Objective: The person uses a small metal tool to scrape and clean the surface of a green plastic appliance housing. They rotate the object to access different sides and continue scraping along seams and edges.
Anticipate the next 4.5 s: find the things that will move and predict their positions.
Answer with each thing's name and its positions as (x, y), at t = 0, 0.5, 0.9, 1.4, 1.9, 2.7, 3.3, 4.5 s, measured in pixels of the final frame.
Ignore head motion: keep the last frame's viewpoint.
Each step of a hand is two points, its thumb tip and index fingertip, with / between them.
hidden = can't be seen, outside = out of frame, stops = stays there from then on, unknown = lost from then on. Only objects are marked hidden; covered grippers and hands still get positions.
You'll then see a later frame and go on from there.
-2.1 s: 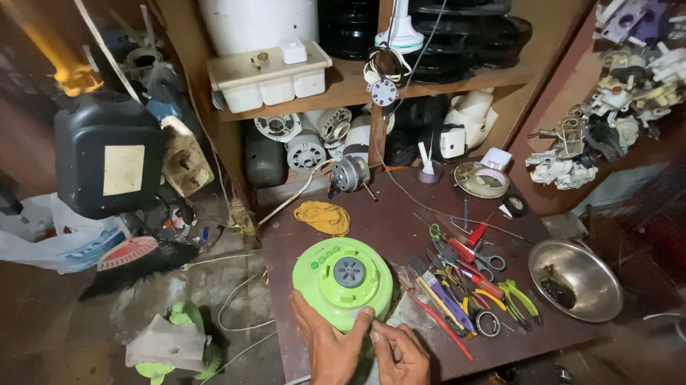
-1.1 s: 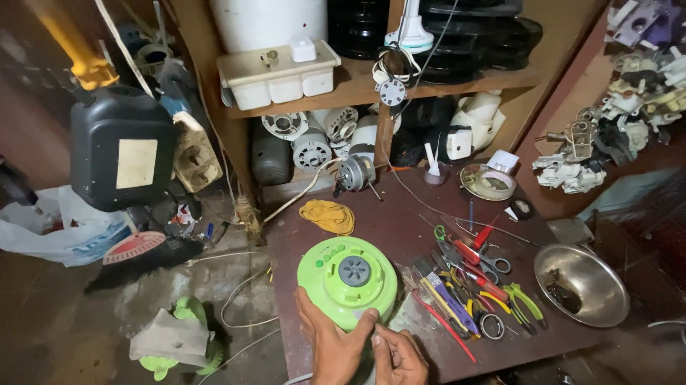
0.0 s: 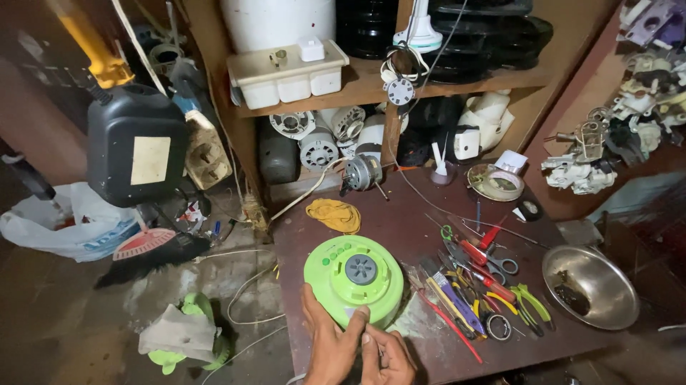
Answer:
small metal scraper blade: (364, 318) (393, 322) (377, 321) (386, 322) (378, 320) (386, 314) stops
left hand: (364, 310)/(307, 286) (391, 311)/(304, 287) (373, 309)/(307, 285) (382, 310)/(305, 288) (374, 310)/(307, 287) (380, 307)/(308, 289) stops
right hand: (369, 338)/(366, 328) (398, 332)/(396, 323) (385, 331)/(379, 321) (393, 330)/(387, 322) (385, 331)/(380, 323) (397, 320)/(391, 314) (401, 315)/(392, 310) (403, 315)/(390, 310)

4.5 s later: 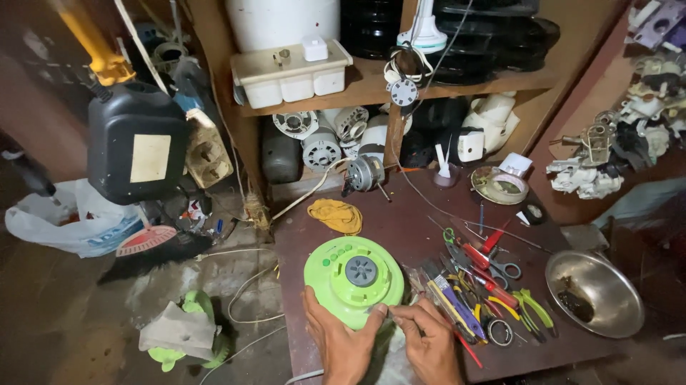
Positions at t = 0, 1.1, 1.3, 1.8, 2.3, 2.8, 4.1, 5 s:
small metal scraper blade: (386, 311) (374, 313) (375, 313) (372, 313) (370, 314) (370, 314) hidden (371, 315)
left hand: (382, 307)/(307, 288) (372, 310)/(309, 288) (375, 309)/(308, 287) (368, 311)/(309, 288) (366, 313)/(309, 288) (366, 310)/(309, 287) (367, 318)/(307, 284) (373, 320)/(302, 283)
right hand: (403, 317)/(390, 311) (394, 322)/(382, 315) (395, 321)/(383, 315) (391, 322)/(379, 313) stops

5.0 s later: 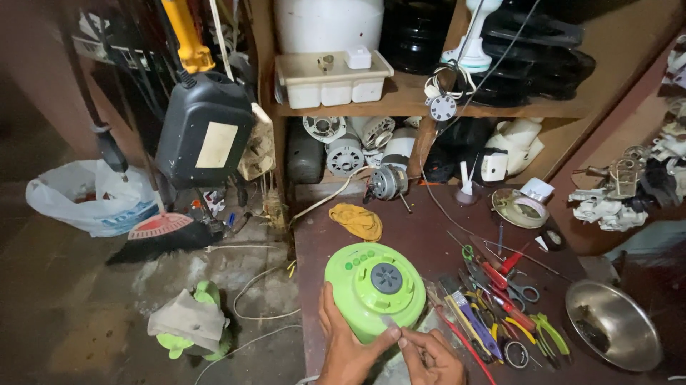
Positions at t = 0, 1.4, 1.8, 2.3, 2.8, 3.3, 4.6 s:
left hand: (397, 329)/(326, 284) (390, 331)/(327, 283) (389, 332)/(327, 283) (389, 331)/(326, 283) (388, 324)/(325, 284) (347, 294)/(317, 287) (380, 330)/(346, 275)
right hand: (404, 339)/(398, 331) (401, 340)/(398, 337) (397, 339)/(396, 336) (402, 340)/(400, 334) (401, 342)/(396, 335) (412, 348)/(407, 343) (407, 335)/(387, 333)

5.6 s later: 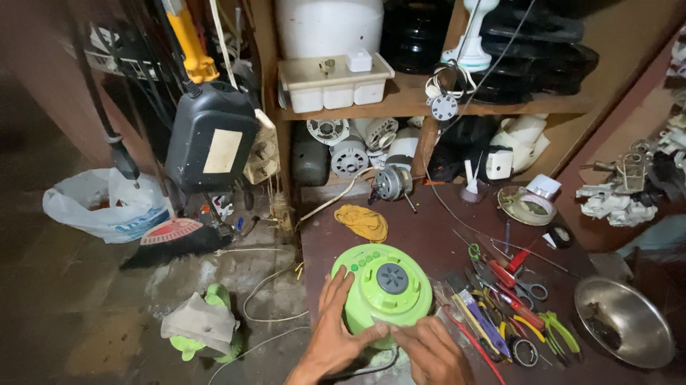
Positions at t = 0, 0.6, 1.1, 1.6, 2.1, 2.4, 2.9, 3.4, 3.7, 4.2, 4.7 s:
small metal scraper blade: (385, 323) (385, 319) (390, 320) (386, 325) (382, 320) (381, 323) (380, 319) (378, 317) (377, 318) (373, 317) (372, 317)
left hand: (386, 326)/(353, 272) (385, 324)/(353, 272) (390, 326)/(352, 271) (387, 330)/(353, 271) (383, 324)/(354, 273) (382, 326)/(352, 273) (381, 325)/(352, 273) (378, 322)/(353, 273) (378, 323)/(352, 273) (374, 321)/(352, 273) (372, 320)/(353, 273)
right hand: (409, 338)/(391, 326) (412, 336)/(391, 326) (421, 336)/(398, 327) (414, 339)/(394, 333) (422, 340)/(392, 328) (426, 343)/(390, 330) (425, 343)/(389, 331) (422, 340)/(387, 329) (420, 341)/(387, 332) (410, 339)/(383, 333) (400, 335)/(379, 330)

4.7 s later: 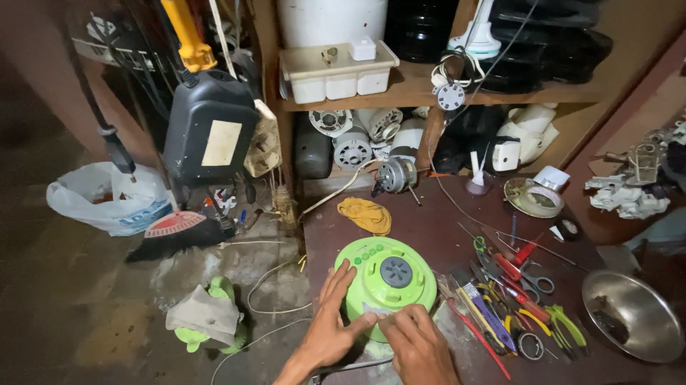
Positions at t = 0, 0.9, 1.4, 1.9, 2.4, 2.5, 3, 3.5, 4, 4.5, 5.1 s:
green plastic blender base: (387, 286) (387, 284) (386, 285) (386, 284) (389, 288) (388, 290) (408, 294) (392, 278) (380, 273) (379, 274) (374, 274)
small metal scraper blade: (375, 311) (370, 306) (365, 301) (366, 305) (417, 320) (420, 319) (436, 348) (421, 326) (415, 314) (412, 315) (413, 322)
left hand: (376, 315)/(356, 267) (369, 310)/(355, 268) (362, 303)/(356, 268) (365, 301)/(355, 267) (357, 275)/(341, 274) (362, 280)/(358, 276) (388, 296)/(360, 259) (383, 293)/(341, 259) (368, 285)/(329, 260) (366, 284)/(326, 261) (362, 283)/(320, 260)
right hand: (404, 329)/(382, 325) (396, 334)/(377, 317) (371, 334)/(366, 314) (384, 337)/(372, 308) (427, 331)/(426, 326) (426, 333)/(427, 329) (450, 355)/(445, 355) (431, 332)/(423, 333) (427, 326)/(422, 323) (429, 320)/(419, 319) (423, 334)/(418, 319)

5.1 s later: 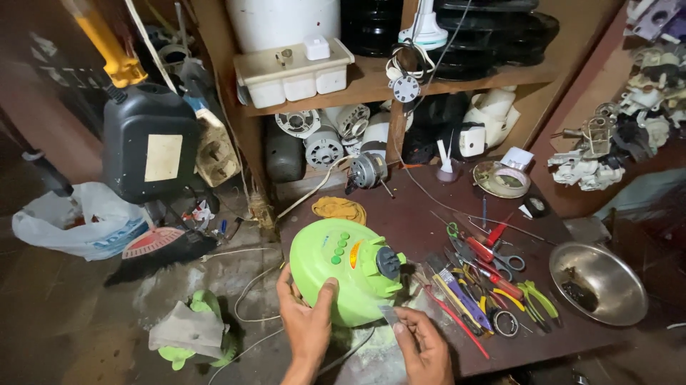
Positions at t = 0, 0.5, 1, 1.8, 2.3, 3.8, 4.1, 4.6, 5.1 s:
small metal scraper blade: (389, 314) (377, 305) (373, 301) (371, 301) (373, 300) (370, 298) (371, 306) (367, 301) (364, 300)
right hand: (399, 325)/(395, 311) (383, 315)/(380, 306) (380, 312)/(378, 302) (379, 314)/(376, 301) (381, 311)/(378, 300) (379, 309)/(376, 302) (379, 316)/(377, 305) (378, 314)/(371, 306) (385, 315)/(369, 304)

